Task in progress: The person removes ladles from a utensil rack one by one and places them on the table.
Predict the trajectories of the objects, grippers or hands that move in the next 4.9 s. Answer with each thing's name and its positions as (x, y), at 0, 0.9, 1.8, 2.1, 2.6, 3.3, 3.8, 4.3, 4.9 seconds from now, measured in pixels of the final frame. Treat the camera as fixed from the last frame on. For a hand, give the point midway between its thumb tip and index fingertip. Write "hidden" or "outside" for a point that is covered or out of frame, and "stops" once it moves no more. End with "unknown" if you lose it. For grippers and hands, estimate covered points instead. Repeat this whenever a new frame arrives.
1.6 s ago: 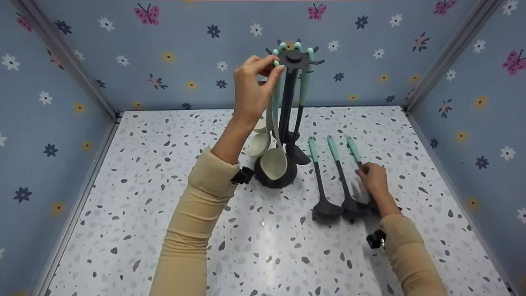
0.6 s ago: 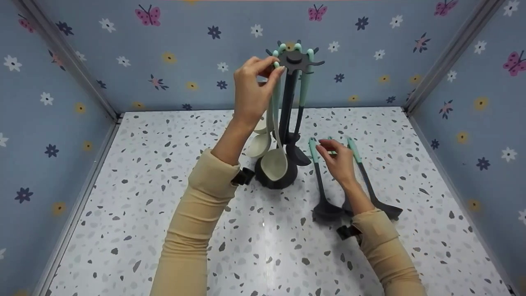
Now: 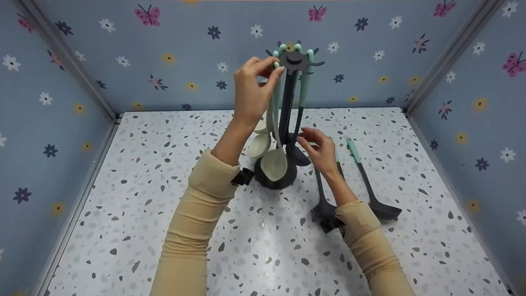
black ladle with mint handle: (301, 109) (301, 110) (306, 107) (311, 105) (330, 105) (360, 121) (379, 135) (384, 148) (388, 163)
right hand: (294, 131) (287, 131) (293, 129) (298, 126) (317, 127) (352, 138) (372, 149) (382, 161) (387, 175)

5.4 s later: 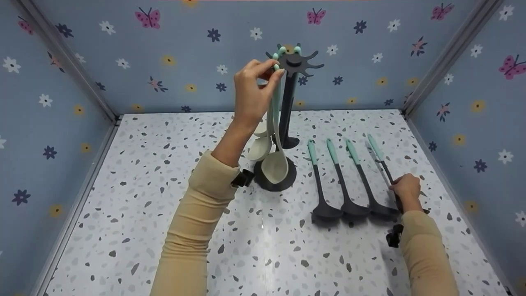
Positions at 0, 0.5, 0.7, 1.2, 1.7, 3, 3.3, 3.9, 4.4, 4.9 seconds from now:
right hand: (386, 182) (387, 185) (388, 186) (389, 185) (387, 180) (349, 122) (347, 101) (325, 69) (302, 62) (298, 62)

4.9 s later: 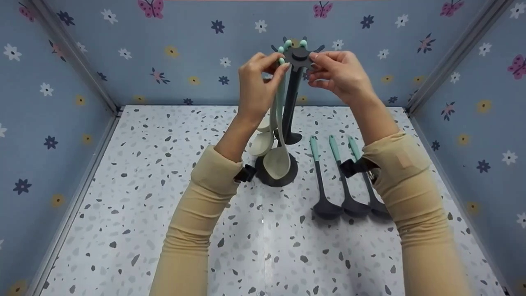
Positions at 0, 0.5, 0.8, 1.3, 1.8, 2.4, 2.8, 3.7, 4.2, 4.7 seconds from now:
left hand: (282, 58) (282, 58) (282, 58) (285, 54) (278, 60) (275, 100) (277, 121) (278, 133) (277, 136) (275, 138)

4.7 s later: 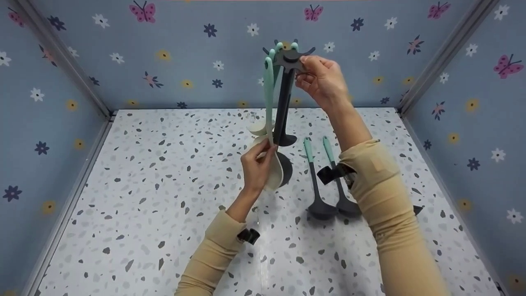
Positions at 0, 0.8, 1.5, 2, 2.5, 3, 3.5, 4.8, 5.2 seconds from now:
cream ladle with mint handle: (270, 126) (254, 129) (239, 148) (234, 162) (234, 173) stops
left hand: (268, 140) (251, 144) (236, 157) (231, 168) (227, 178) (227, 181) (226, 180) (240, 165) (250, 150)

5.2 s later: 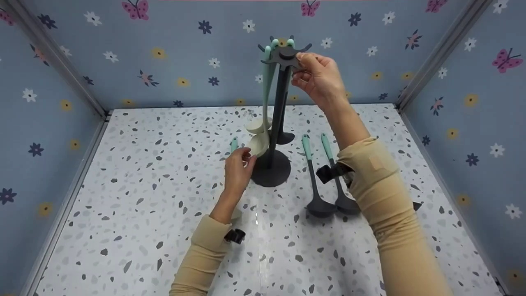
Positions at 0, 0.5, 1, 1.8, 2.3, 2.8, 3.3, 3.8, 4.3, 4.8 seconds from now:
cream ladle with mint handle: (265, 106) (265, 106) (265, 106) (265, 106) (261, 103) (244, 106) (219, 126) (207, 149) (207, 163) (207, 173)
left hand: (248, 149) (255, 130) (260, 117) (262, 115) (259, 113) (242, 118) (215, 133) (203, 152) (201, 166) (199, 175)

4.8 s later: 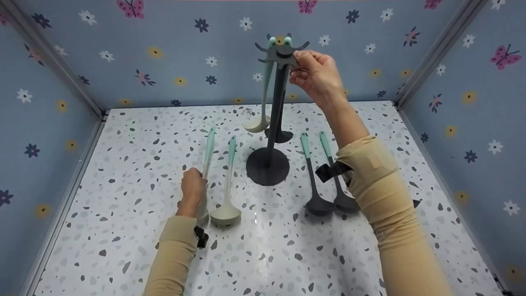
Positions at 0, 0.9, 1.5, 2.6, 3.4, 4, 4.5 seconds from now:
cream ladle with mint handle: (205, 173) (205, 177) (200, 188) stops
left hand: (198, 174) (198, 176) (204, 167) (235, 109) (249, 40) (253, 37) (254, 38)

